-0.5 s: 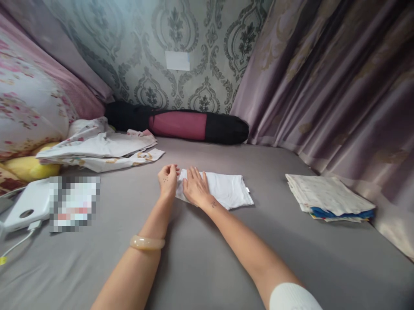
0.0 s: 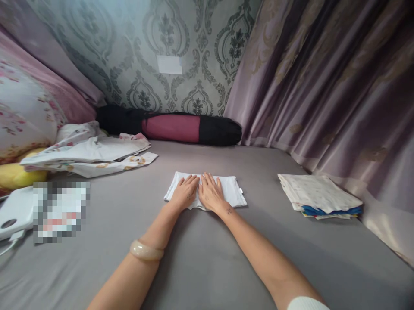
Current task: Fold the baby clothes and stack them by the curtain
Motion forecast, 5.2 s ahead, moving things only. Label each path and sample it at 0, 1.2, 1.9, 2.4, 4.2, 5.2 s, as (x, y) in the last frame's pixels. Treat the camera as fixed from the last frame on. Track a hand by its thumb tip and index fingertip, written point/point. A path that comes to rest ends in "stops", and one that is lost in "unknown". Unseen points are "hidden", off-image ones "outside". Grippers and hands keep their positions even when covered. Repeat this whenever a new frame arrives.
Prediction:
folded white baby garment: (204, 189) (204, 189) (204, 189) (204, 191) (225, 186) (316, 186)
left hand: (195, 186)/(200, 179) (203, 188)/(202, 178) (193, 184)/(191, 177) (178, 178)/(175, 176) unknown
right hand: (201, 185)/(201, 176) (211, 186)/(213, 177) (220, 185)/(222, 177) (239, 180)/(235, 177) (260, 185)/(257, 184) (355, 179)/(351, 177)

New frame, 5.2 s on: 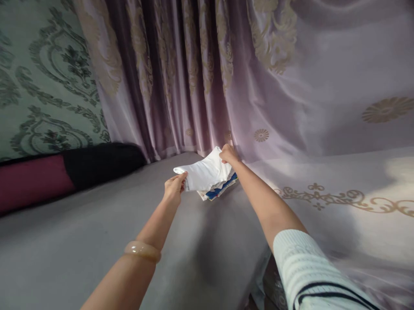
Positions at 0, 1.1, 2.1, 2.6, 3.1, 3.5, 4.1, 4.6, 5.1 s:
folded white baby garment: (204, 173) (206, 177) (188, 185) stops
left hand: (190, 171)/(185, 177) (191, 189)/(186, 193) (73, 272)/(72, 272) (69, 267)/(69, 270) outside outside unknown
right hand: (222, 156)/(221, 156) (223, 162)/(222, 161) (202, 171)/(206, 166) unknown

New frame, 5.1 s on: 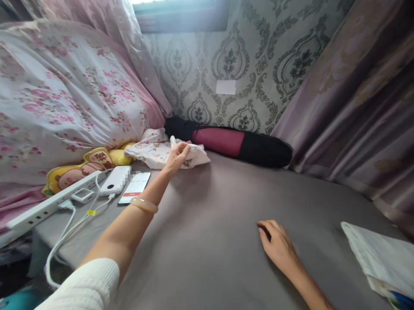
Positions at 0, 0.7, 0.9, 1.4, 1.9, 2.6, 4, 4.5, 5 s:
white long-sleeved baby shirt: (191, 154) (234, 189) (239, 197) (250, 216) (248, 218) (255, 214) (265, 175) (268, 177) (271, 183)
left hand: (191, 146)/(190, 149) (236, 168)/(235, 170) (230, 179)/(235, 170) (245, 190)/(244, 192) (239, 186)/(240, 189) (224, 183)/(219, 191) (239, 121)/(232, 123) (241, 128)/(232, 130) (253, 142)/(243, 143)
right hand: (261, 228)/(257, 225) (255, 193)/(255, 191) (268, 194)/(267, 193) (276, 205)/(275, 208) (260, 203)/(257, 201) (276, 202)/(274, 199) (348, 145)/(341, 149) (364, 165)/(345, 169) (345, 179)/(331, 177)

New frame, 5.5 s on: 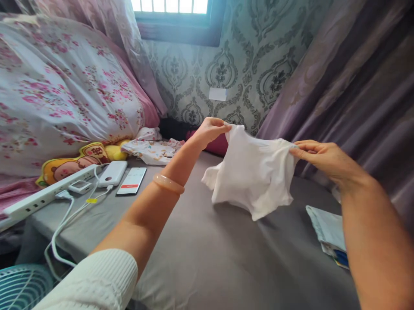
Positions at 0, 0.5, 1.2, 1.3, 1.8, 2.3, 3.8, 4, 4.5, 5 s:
white long-sleeved baby shirt: (252, 174) (250, 162) (243, 211) (243, 239) (216, 255) (214, 240) (215, 216) (216, 214) (216, 212) (220, 209)
left hand: (237, 128)/(233, 133) (225, 127)/(226, 127) (186, 139)/(192, 133) (172, 141)/(181, 131) (195, 157)/(197, 154) (203, 176)/(203, 176) (209, 170)/(206, 172) (206, 171)/(202, 172) (192, 177)/(186, 180) (173, 186)/(172, 185)
right hand: (291, 152)/(289, 152) (294, 143)/(294, 141) (337, 187)/(332, 177) (388, 207)/(371, 194) (281, 185)/(280, 183) (250, 193)/(249, 194) (243, 182)/(243, 183) (244, 183)/(244, 182) (272, 198)/(270, 204) (279, 231)/(279, 221)

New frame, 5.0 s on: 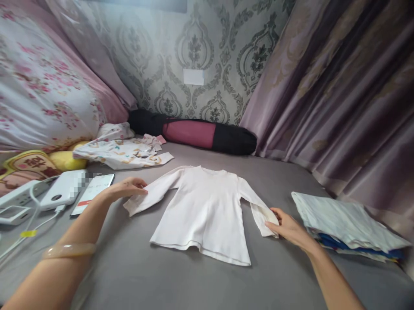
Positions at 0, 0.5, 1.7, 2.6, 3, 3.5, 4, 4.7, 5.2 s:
left hand: (148, 191)/(148, 190) (142, 170)/(145, 170) (234, 185)/(238, 184) (238, 189)/(239, 182) (246, 194)/(240, 182) (248, 197)/(240, 181) (217, 178)/(217, 171) (206, 176)/(205, 171) (177, 184)/(176, 184)
right hand: (267, 222)/(266, 211) (269, 220)/(265, 208) (269, 214)/(263, 213) (282, 199)/(285, 197) (290, 194)/(283, 191) (280, 202)/(276, 200) (229, 182)/(228, 175) (219, 181)/(221, 174) (244, 194)/(241, 192)

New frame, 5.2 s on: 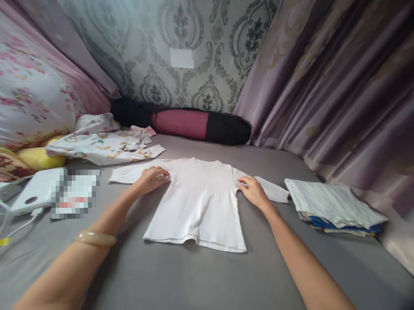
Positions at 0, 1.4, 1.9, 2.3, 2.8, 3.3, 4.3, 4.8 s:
left hand: (170, 178)/(169, 177) (159, 204)/(152, 208) (161, 223)/(148, 231) (157, 221)/(141, 231) (197, 208)/(199, 197) (196, 209)/(195, 191) (195, 189)/(196, 185) (203, 170)/(198, 162)
right hand: (239, 184)/(236, 182) (242, 218)/(248, 232) (238, 238)/(247, 249) (242, 236)/(251, 246) (212, 214)/(216, 197) (208, 218)/(213, 198) (207, 196)/(205, 188) (210, 173)/(215, 164)

